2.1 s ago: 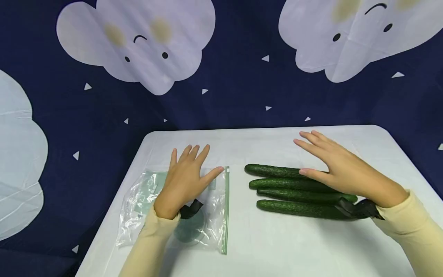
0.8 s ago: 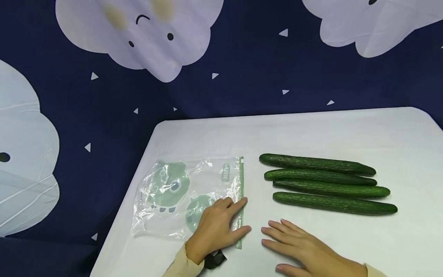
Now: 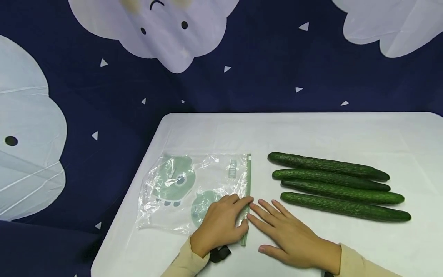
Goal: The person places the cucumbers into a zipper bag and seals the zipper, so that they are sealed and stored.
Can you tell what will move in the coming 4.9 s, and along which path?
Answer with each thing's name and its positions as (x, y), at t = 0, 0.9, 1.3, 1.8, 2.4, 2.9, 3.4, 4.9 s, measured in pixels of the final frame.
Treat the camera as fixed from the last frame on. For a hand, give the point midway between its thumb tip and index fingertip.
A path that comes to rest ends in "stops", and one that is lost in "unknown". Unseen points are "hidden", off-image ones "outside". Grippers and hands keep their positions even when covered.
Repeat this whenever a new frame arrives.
clear zipper bag with green print: (197, 195) (196, 189) (194, 189) (196, 187) (196, 183) (199, 183) stops
left hand: (250, 210) (222, 199) (216, 200) (217, 200) (217, 199) (224, 203) (224, 203) (216, 200)

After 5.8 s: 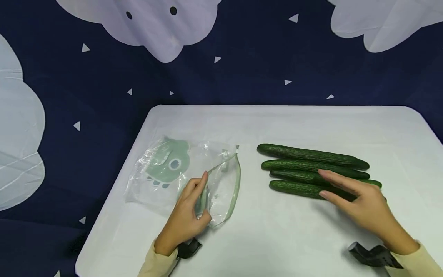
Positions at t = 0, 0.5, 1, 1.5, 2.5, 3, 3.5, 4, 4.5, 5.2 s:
long green cucumber: (322, 192) (322, 192) (322, 192) (330, 196) (334, 192) (327, 197) (325, 198) (293, 203) (256, 208) (210, 196)
right hand: (322, 184) (380, 190) (374, 196) (367, 201) (373, 195) (360, 200) (360, 200) (327, 204) (288, 206) (233, 196)

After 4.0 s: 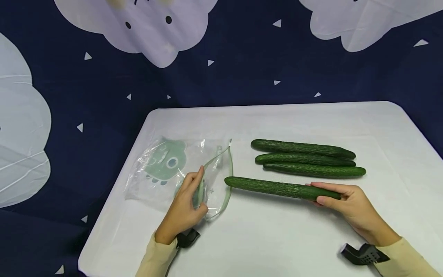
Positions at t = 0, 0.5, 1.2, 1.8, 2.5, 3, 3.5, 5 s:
clear zipper bag with green print: (181, 175) (181, 174) (178, 168) (179, 168) (179, 165) (176, 161) stops
long green cucumber: (283, 189) (250, 196) (206, 186) (202, 184) (185, 185) (177, 178) (176, 182) (179, 184)
left hand: (202, 185) (201, 185) (194, 181) (197, 181) (198, 179) (192, 176) (190, 171) (189, 173)
right hand: (316, 192) (280, 195) (227, 186) (216, 183) (204, 188) (196, 182) (196, 189) (208, 189)

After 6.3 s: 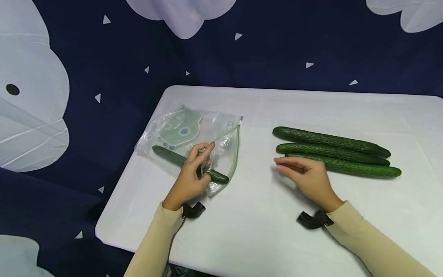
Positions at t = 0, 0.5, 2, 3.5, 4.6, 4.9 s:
long green cucumber: (343, 166) (343, 166) (343, 166) (343, 168) (288, 167) (273, 162)
right hand: (279, 167) (356, 162) (400, 167) (384, 171) (324, 169) (305, 164)

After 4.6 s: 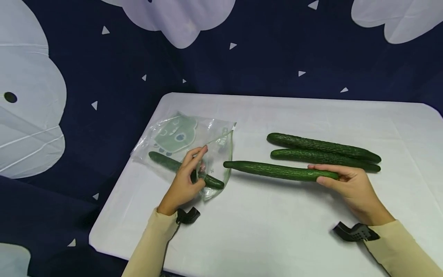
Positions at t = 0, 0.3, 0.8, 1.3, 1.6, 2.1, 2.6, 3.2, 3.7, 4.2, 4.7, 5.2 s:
long green cucumber: (281, 172) (267, 166) (254, 164) (232, 165) (219, 165) (209, 162) (203, 159) (193, 158) (189, 158) stops
right hand: (317, 173) (298, 168) (279, 166) (256, 166) (244, 165) (231, 161) (223, 162) (213, 159) (206, 162) (208, 162) (256, 158) (306, 163)

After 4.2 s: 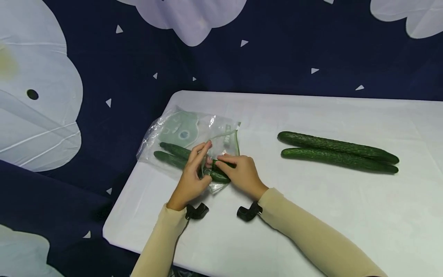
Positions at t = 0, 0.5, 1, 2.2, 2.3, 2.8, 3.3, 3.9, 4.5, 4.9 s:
long green cucumber: (338, 145) (338, 145) (338, 145) (338, 145) (338, 145) (338, 145) (341, 136) (341, 140) stops
right hand: (218, 161) (266, 157) (319, 163) (387, 164) (384, 165) (373, 167) (370, 167) (376, 166) (372, 161) (364, 162)

